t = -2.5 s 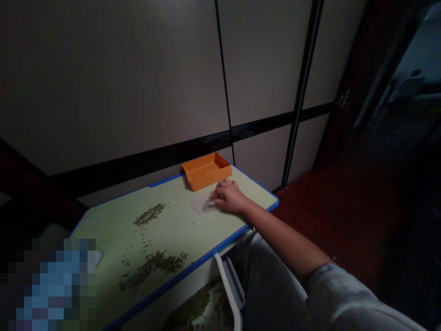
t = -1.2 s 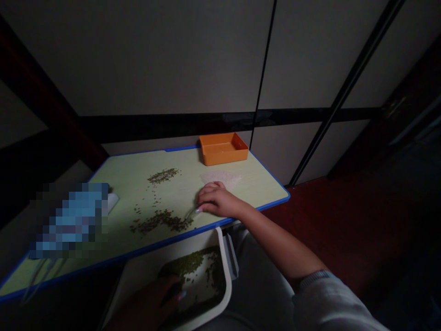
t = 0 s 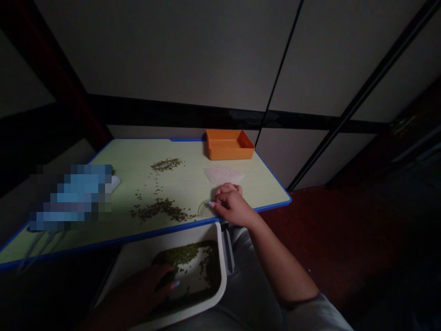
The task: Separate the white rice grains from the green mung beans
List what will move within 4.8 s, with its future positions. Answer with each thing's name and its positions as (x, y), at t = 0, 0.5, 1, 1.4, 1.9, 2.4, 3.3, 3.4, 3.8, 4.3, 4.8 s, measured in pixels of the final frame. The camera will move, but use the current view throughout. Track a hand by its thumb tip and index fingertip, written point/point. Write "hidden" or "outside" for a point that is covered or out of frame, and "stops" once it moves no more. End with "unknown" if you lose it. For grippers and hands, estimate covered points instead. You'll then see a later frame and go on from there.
metal tweezers: (206, 203) (202, 204) (205, 200) (206, 203) (203, 204) (207, 197) (197, 201) (199, 202) (206, 203) (206, 200) (204, 195)
right hand: (210, 205)/(220, 210) (204, 207)/(217, 211) (207, 204)/(220, 208) (206, 206)/(221, 209) (205, 206)/(218, 210) (208, 201)/(220, 206) (198, 205)/(210, 207) (198, 206)/(211, 208) (205, 205)/(220, 209) (207, 202)/(221, 206) (206, 197)/(217, 202)

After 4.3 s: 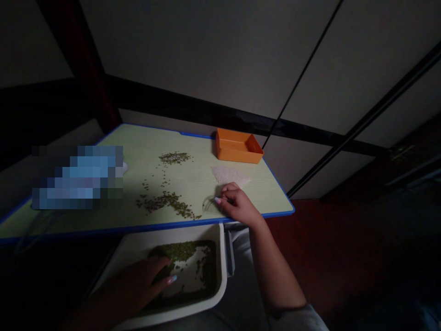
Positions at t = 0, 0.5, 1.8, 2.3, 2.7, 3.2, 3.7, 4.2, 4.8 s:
metal tweezers: (212, 199) (209, 193) (208, 203) (209, 204) (207, 205) (205, 203) (215, 189) (204, 198) (207, 204)
right hand: (213, 201)/(227, 207) (211, 196)/(222, 203) (209, 206)/(221, 211) (211, 207)/(222, 212) (209, 207)/(222, 212) (205, 207)/(220, 211) (218, 193)/(225, 199) (205, 201)/(215, 206) (208, 207)/(220, 210)

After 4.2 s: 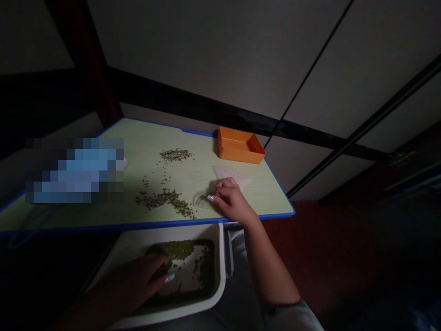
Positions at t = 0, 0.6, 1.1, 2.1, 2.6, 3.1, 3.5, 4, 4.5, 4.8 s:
metal tweezers: (204, 197) (207, 203) (207, 203) (204, 203) (205, 204) (202, 202) (211, 195) (207, 195) (226, 180) (206, 181)
right hand: (205, 200)/(215, 205) (208, 206)/(221, 210) (208, 205)/(221, 210) (206, 206)/(218, 211) (205, 207)/(219, 212) (204, 205)/(215, 212) (213, 198)/(222, 206) (209, 199)/(217, 207) (228, 183)/(229, 191) (208, 185)/(212, 190)

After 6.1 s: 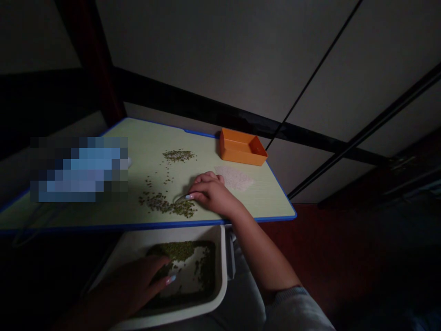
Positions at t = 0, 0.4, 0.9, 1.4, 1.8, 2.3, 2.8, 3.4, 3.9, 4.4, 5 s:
metal tweezers: (182, 198) (196, 203) (218, 197) (217, 191) (209, 194) (221, 200) (216, 203) (227, 195) (223, 204) (221, 193) (216, 200)
right hand: (185, 198)/(185, 200) (200, 203)/(198, 205) (220, 199)/(221, 205) (220, 195)/(221, 202) (213, 197)/(213, 203) (222, 201)/(224, 210) (219, 206)/(224, 214) (230, 198)/(236, 208) (226, 206)/(230, 215) (224, 197)/(228, 205) (219, 203)/(225, 211)

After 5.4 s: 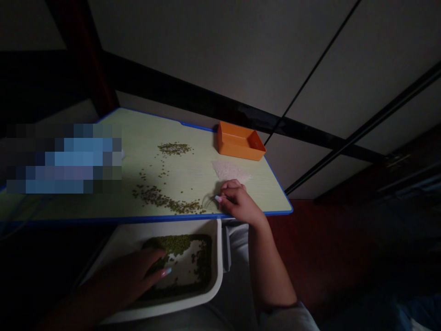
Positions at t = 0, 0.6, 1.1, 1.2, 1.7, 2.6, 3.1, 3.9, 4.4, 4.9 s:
metal tweezers: (212, 197) (212, 194) (210, 196) (208, 197) (205, 197) (200, 198) (199, 197) (202, 198) (199, 196) (198, 199)
right hand: (215, 200)/(221, 208) (214, 198)/(222, 206) (212, 200)/(220, 208) (211, 200)/(219, 208) (207, 201)/(215, 208) (202, 200)/(212, 206) (202, 200)/(213, 206) (203, 201)/(217, 207) (200, 200)/(212, 206) (201, 201)/(212, 208)

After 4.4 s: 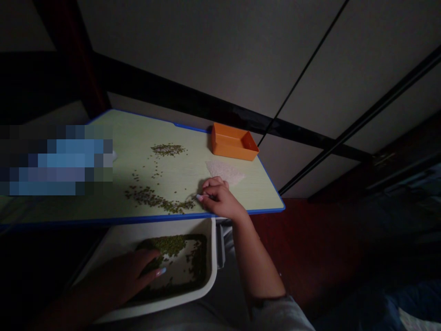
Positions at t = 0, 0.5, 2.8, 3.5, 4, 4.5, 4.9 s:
metal tweezers: (194, 196) (193, 199) (204, 192) (207, 185) (205, 182) (200, 196) (209, 199)
right hand: (195, 200)/(207, 205) (195, 201)/(206, 208) (206, 196)/(211, 205) (211, 187)/(211, 193) (210, 185)/(209, 190) (204, 198)/(206, 205) (214, 200)/(216, 208)

